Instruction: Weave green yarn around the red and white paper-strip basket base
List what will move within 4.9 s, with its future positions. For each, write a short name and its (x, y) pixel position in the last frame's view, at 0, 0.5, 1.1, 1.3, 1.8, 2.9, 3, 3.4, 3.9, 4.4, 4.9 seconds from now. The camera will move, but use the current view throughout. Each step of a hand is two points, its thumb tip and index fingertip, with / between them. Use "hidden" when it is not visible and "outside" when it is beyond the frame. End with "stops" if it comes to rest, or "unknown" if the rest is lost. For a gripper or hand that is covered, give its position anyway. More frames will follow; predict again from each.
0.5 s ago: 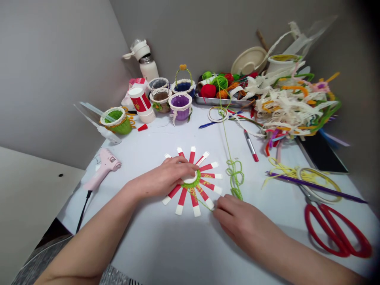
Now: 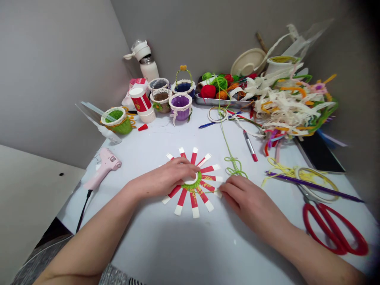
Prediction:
green yarn strand: (234, 167) (231, 160) (234, 166) (236, 169) (235, 176) (230, 161) (231, 161) (232, 162) (232, 172) (233, 167) (231, 162)
left hand: (183, 179)/(198, 184) (199, 194)/(203, 184) (185, 179)/(197, 179) (185, 178)/(196, 179) (183, 181)/(194, 185) (196, 189)/(200, 180) (196, 187)/(201, 173) (186, 178)/(198, 179) (185, 176)/(197, 180) (186, 178)/(198, 184) (197, 189)/(200, 184)
right hand: (225, 190)/(220, 196) (220, 178)/(217, 182) (223, 189)/(215, 193) (222, 199)/(218, 207) (218, 212)/(221, 226) (217, 178)/(218, 184) (218, 177)/(218, 183) (223, 184)/(213, 184) (215, 214)/(215, 227) (216, 190)/(216, 196) (216, 180)/(216, 186)

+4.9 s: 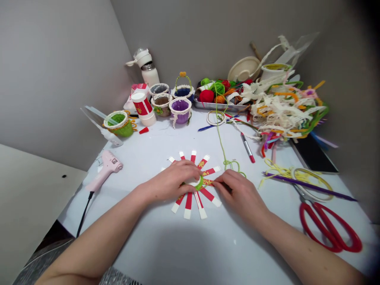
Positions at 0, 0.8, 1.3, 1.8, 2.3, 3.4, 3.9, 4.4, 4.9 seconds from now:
green yarn strand: (230, 163) (233, 172) (232, 174) (228, 165) (228, 163) (233, 176) (235, 179) (234, 174) (234, 183)
left hand: (197, 189)/(200, 185) (186, 182)/(197, 177) (187, 183)/(195, 179) (188, 188)/(198, 189) (193, 184)/(197, 179) (185, 180)/(191, 181) (186, 182)/(192, 184) (186, 183)/(192, 184) (185, 183)/(190, 186)
right hand: (215, 181)/(215, 187) (217, 205)/(211, 212) (224, 206)/(223, 218) (214, 179)/(213, 185) (216, 180)/(212, 182) (224, 209)/(222, 218) (234, 218)/(225, 223) (237, 207)/(221, 207) (226, 223)/(224, 235)

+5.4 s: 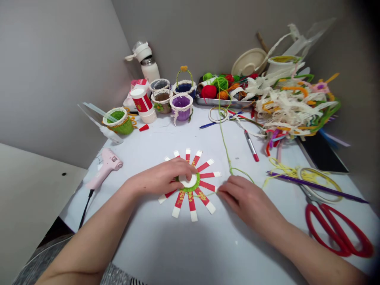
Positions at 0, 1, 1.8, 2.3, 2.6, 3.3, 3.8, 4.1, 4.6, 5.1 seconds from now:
green yarn strand: (232, 169) (230, 167) (231, 168) (230, 161) (231, 160) (234, 180) (239, 165) (237, 159) (237, 158) (234, 180)
left hand: (185, 182)/(190, 186) (184, 179)/(198, 173) (183, 180)/(198, 180) (198, 194)/(203, 181) (195, 187)/(199, 174) (181, 179)/(192, 179) (184, 181)/(196, 183) (191, 188)/(200, 190) (191, 181)/(198, 176) (184, 178)/(194, 180)
right hand: (221, 188)/(220, 195) (226, 190)/(216, 192) (223, 189)/(221, 196) (222, 180)/(220, 185) (225, 179)/(218, 182) (223, 214)/(217, 224) (222, 193)/(221, 200) (220, 178)/(219, 184) (227, 182)/(215, 181) (225, 214)/(222, 226)

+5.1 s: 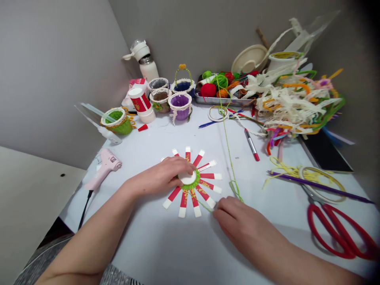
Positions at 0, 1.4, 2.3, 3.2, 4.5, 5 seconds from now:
red and white paper-strip basket base: (188, 178) (190, 176) (188, 176) (193, 179) (196, 184) (193, 180)
green yarn strand: (234, 180) (231, 160) (235, 170) (232, 160) stops
left hand: (183, 178)/(193, 180) (192, 182)/(196, 177) (184, 180)/(190, 182) (194, 187)/(198, 177) (191, 185)/(201, 192) (198, 187)/(200, 180)
right hand: (224, 215)/(221, 228) (226, 182)/(217, 185) (227, 204)/(223, 214) (221, 183)/(216, 185) (220, 182)/(220, 188) (221, 182)/(216, 185)

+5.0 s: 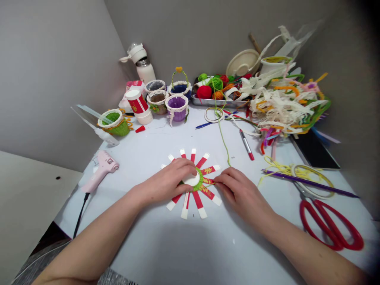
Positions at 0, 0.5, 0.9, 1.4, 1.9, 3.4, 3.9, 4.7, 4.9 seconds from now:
green yarn strand: (228, 159) (227, 169) (229, 169) (231, 169) (226, 160) (231, 165) (228, 159) (229, 164) (233, 168)
left hand: (195, 186)/(198, 180) (181, 178)/(191, 182) (181, 179)/(191, 184) (183, 178)/(188, 184) (186, 184)/(191, 194) (184, 181)/(189, 186) (195, 198)/(196, 192) (187, 179)/(189, 180) (186, 178)/(189, 179)
right hand: (218, 182)/(213, 185) (219, 209)/(219, 223) (226, 216)/(217, 224) (233, 217)/(220, 220) (218, 179)/(216, 184) (231, 205)/(225, 214) (220, 180)/(217, 185) (219, 195)/(214, 201) (220, 209)/(217, 220)

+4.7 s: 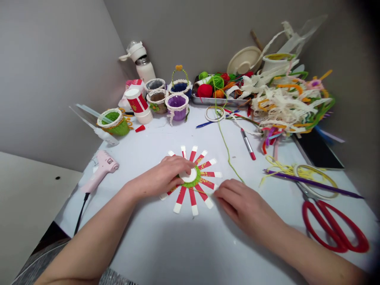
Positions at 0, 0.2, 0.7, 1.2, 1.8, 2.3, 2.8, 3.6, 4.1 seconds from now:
red and white paper-strip basket base: (189, 175) (189, 175) (190, 177) (195, 185) (190, 177) (190, 177) (195, 184) (190, 178) (191, 178)
left hand: (187, 179)/(190, 180) (187, 179)/(189, 179) (187, 180)/(189, 183) (197, 198)/(198, 189) (187, 179)/(195, 178) (187, 179)/(192, 181) (189, 186)/(199, 191) (189, 182)/(199, 185) (190, 182)/(199, 185)
right hand: (220, 195)/(214, 202) (220, 209)/(217, 220) (225, 197)/(222, 204) (218, 182)/(219, 188) (221, 192)/(212, 194) (226, 215)/(223, 227) (220, 183)/(218, 188) (221, 193)/(216, 199) (232, 210)/(224, 218)

